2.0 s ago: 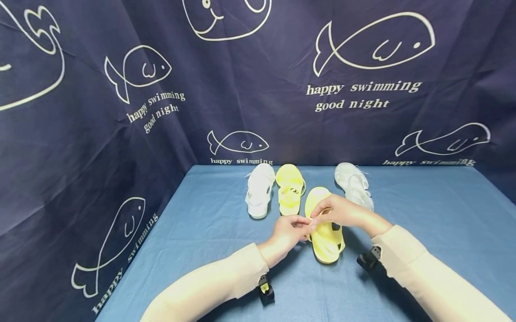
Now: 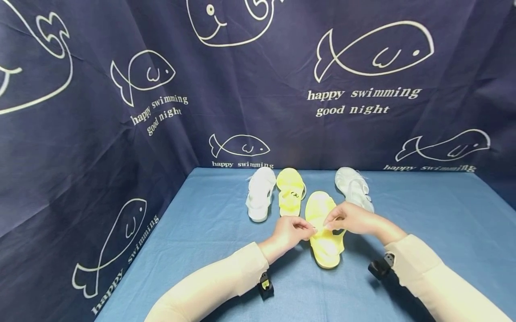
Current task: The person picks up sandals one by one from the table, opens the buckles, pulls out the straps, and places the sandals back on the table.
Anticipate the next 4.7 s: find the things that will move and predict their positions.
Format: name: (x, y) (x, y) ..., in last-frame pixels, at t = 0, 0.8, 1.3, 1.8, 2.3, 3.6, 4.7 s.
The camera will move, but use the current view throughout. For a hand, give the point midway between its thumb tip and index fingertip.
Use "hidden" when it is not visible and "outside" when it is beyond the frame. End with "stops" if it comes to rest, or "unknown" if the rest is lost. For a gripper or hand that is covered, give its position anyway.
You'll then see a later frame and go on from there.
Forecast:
right hand: (330, 229) (333, 227) (334, 227) (333, 224) (335, 222) (339, 231) (349, 223)

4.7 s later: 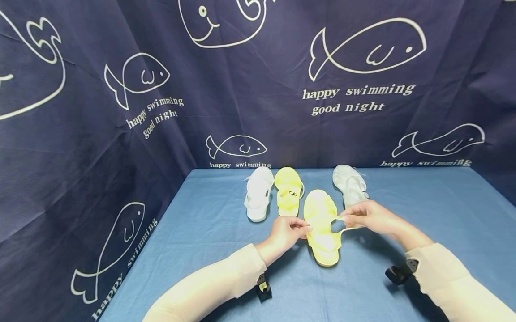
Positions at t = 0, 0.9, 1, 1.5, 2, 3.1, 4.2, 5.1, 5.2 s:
left hand: (316, 230) (318, 230) (318, 229) (317, 228) (318, 229) (318, 228) (316, 234) (321, 241) (321, 241)
right hand: (347, 220) (343, 200) (341, 197) (327, 195) (321, 203) (321, 198) (340, 220) (340, 242) (340, 243)

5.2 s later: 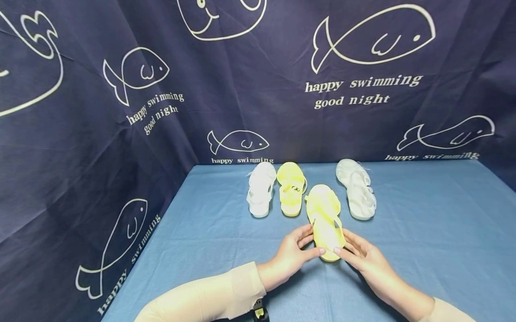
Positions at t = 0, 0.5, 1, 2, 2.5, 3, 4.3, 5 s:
yellow sandal: (325, 223) (324, 222) (324, 217) (324, 207) (324, 201) (323, 195) (322, 189) (322, 189)
right hand: (343, 239) (341, 238) (340, 233) (341, 220) (340, 213) (338, 207) (336, 198) (337, 194)

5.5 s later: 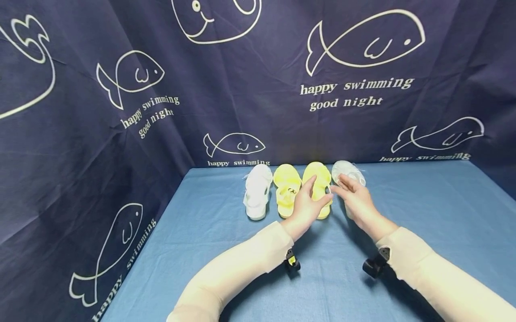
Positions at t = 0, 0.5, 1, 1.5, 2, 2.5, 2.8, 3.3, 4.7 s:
white sandal: (348, 179) (348, 179) (348, 179) (348, 179) (348, 179) (358, 189) (358, 188) (361, 194) (373, 221)
left hand: (329, 184) (350, 184) (359, 187) (359, 191) (361, 194) (362, 197) (361, 197) (363, 204) (374, 232)
right hand: (342, 179) (359, 171) (373, 173) (374, 179) (373, 186) (370, 190) (371, 190) (374, 196) (385, 227)

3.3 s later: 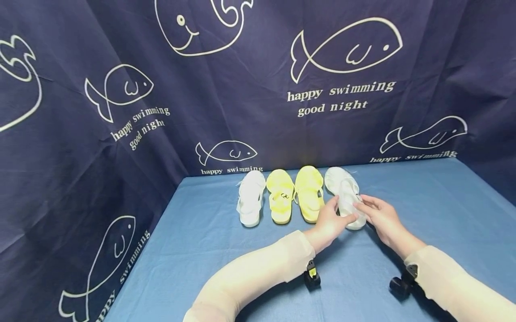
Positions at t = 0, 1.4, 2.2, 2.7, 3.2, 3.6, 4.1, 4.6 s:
white sandal: (346, 197) (356, 223) (359, 234) (359, 235) (360, 239) (362, 240) (360, 241) (357, 240)
left hand: (353, 205) (363, 233) (365, 245) (362, 236) (382, 218) (387, 234) (383, 243) (376, 242)
right hand: (364, 197) (375, 227) (380, 241) (382, 242) (381, 242) (384, 243) (382, 244) (387, 247)

